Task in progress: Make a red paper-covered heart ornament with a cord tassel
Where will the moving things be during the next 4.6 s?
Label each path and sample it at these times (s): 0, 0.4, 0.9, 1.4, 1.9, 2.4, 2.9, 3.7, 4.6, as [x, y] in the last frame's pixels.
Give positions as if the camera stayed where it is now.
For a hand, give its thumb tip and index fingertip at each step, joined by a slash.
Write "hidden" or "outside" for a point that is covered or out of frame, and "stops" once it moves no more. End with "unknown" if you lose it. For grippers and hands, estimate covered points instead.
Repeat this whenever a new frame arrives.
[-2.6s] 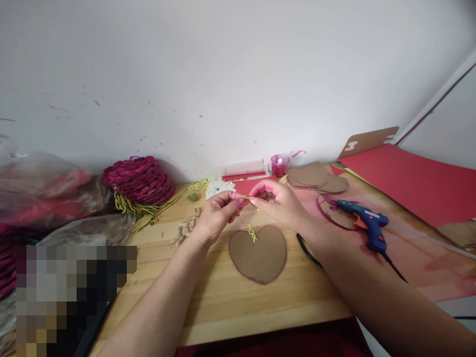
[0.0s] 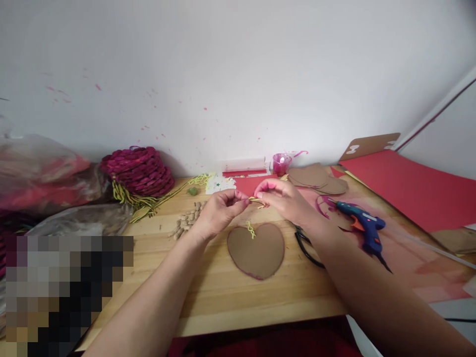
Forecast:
left hand: [254, 201]/[247, 205] [254, 202]/[248, 205] [254, 204]/[248, 207] [250, 196]/[243, 200] [248, 193]/[240, 197] [249, 194]/[240, 197] [250, 195]/[240, 199] [244, 208]/[246, 207] [248, 197]/[240, 201]
right hand: [256, 195]/[257, 197] [253, 203]/[256, 200] [258, 194]/[261, 192] [261, 196]/[263, 192] [258, 196]/[250, 190] [254, 198]/[252, 197] [254, 201]/[254, 203] [257, 196]/[258, 196] [283, 167]/[285, 170]

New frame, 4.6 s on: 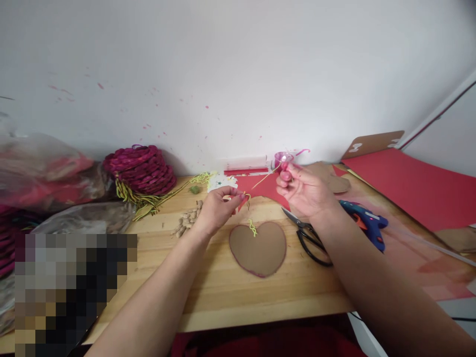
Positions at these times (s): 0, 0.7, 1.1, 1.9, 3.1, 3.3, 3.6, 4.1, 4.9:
thin yellow cord: [251, 190] [243, 195] [249, 204] [249, 206] [257, 200] [257, 200] [257, 202] [255, 202] [247, 200]
left hand: [250, 196]/[242, 199] [243, 188]/[237, 193] [249, 199]/[245, 201] [248, 208]/[248, 212] [261, 204]/[256, 201] [260, 204]/[257, 200] [260, 199]/[254, 205] [261, 203]/[252, 204] [254, 199]/[244, 203]
right hand: [286, 165]/[287, 168] [254, 209]/[252, 213] [253, 203]/[252, 206] [247, 200]/[251, 202] [257, 184]/[261, 187] [257, 183]/[260, 186] [255, 186]/[258, 189] [257, 188]/[260, 189] [253, 185]/[247, 201]

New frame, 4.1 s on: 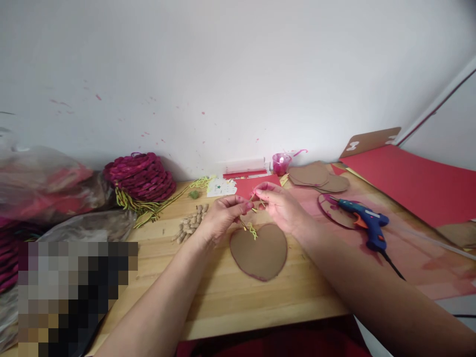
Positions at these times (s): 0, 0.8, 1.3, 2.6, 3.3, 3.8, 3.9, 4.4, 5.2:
left hand: [259, 206]/[250, 207] [252, 202]/[243, 207] [249, 212]/[249, 217] [255, 211]/[257, 198] [259, 209]/[259, 199] [263, 205]/[261, 206] [262, 203]/[261, 206] [255, 200]/[259, 202] [247, 196]/[251, 198]
right hand: [254, 191]/[258, 192] [251, 189]/[246, 204] [255, 186]/[253, 191] [261, 179]/[258, 187] [262, 180]/[258, 185] [264, 175]/[260, 180] [265, 175]/[260, 179] [269, 175]/[263, 179] [266, 178]/[261, 183]

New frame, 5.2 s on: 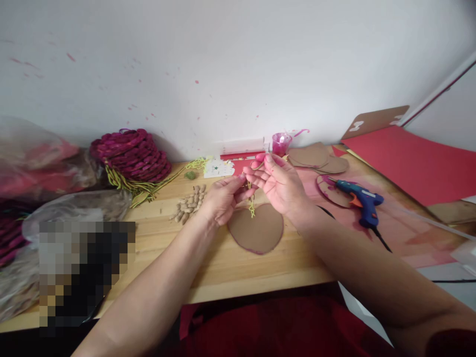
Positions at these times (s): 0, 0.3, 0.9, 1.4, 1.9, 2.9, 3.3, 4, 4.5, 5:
thin yellow cord: [249, 186] [249, 186] [248, 180] [252, 177] [255, 170] [247, 170] [245, 173] [250, 172] stops
left hand: [246, 176]/[249, 177] [245, 176]/[249, 178] [251, 175]/[251, 183] [256, 172]/[253, 187] [252, 176]/[248, 181] [244, 168]/[239, 171] [240, 168]/[237, 170] [244, 171]/[239, 177] [251, 176]/[246, 180] [246, 170]/[243, 179]
right hand: [266, 154]/[260, 160] [265, 155]/[259, 160] [271, 148]/[265, 155] [273, 147]/[269, 151] [270, 150]/[266, 152] [261, 160]/[258, 158] [252, 175]/[250, 174] [258, 165]/[263, 170] [263, 157]/[268, 162] [264, 154]/[270, 163]

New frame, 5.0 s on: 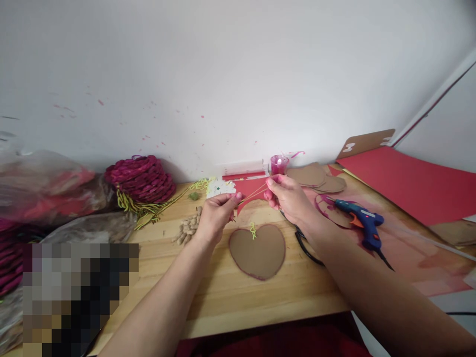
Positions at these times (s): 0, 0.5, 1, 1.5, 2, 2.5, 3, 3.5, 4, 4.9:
thin yellow cord: [253, 194] [257, 195] [255, 194] [244, 197] [248, 198] [246, 197] [246, 202] [249, 205] stops
left hand: [246, 193]/[244, 201] [253, 203]/[246, 208] [247, 197]/[241, 204] [246, 195]/[242, 198] [249, 196]/[244, 200] [246, 196]/[240, 202] [243, 195]/[237, 201] [249, 201]/[245, 205] [244, 203]/[245, 203] [251, 204]/[247, 208]
right hand: [262, 178]/[269, 185] [262, 178]/[268, 185] [268, 176]/[272, 180] [245, 200]/[243, 201] [248, 193]/[252, 198] [257, 186]/[259, 188] [252, 205]/[258, 205] [248, 197]/[256, 199] [247, 199]/[252, 204] [251, 200]/[254, 196]

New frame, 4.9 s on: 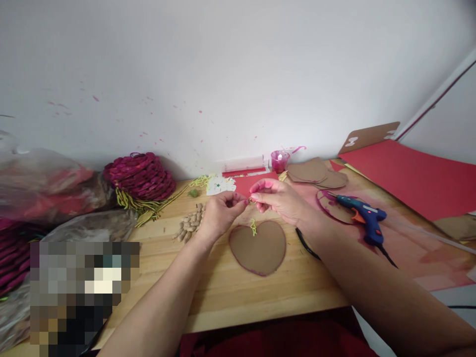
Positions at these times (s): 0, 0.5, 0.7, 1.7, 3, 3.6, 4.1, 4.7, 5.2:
left hand: [251, 201]/[247, 205] [257, 200]/[248, 205] [253, 197]/[246, 205] [250, 193]/[241, 203] [256, 197]/[248, 205] [252, 194]/[249, 202] [252, 195]/[246, 201] [237, 193]/[237, 199] [237, 192]/[236, 197]
right hand: [250, 196]/[253, 193] [248, 196]/[249, 195] [247, 198]/[248, 197] [242, 200]/[248, 196] [245, 190]/[257, 192] [252, 187]/[258, 190] [248, 189]/[256, 190] [241, 209]/[241, 198] [236, 201]/[250, 199]

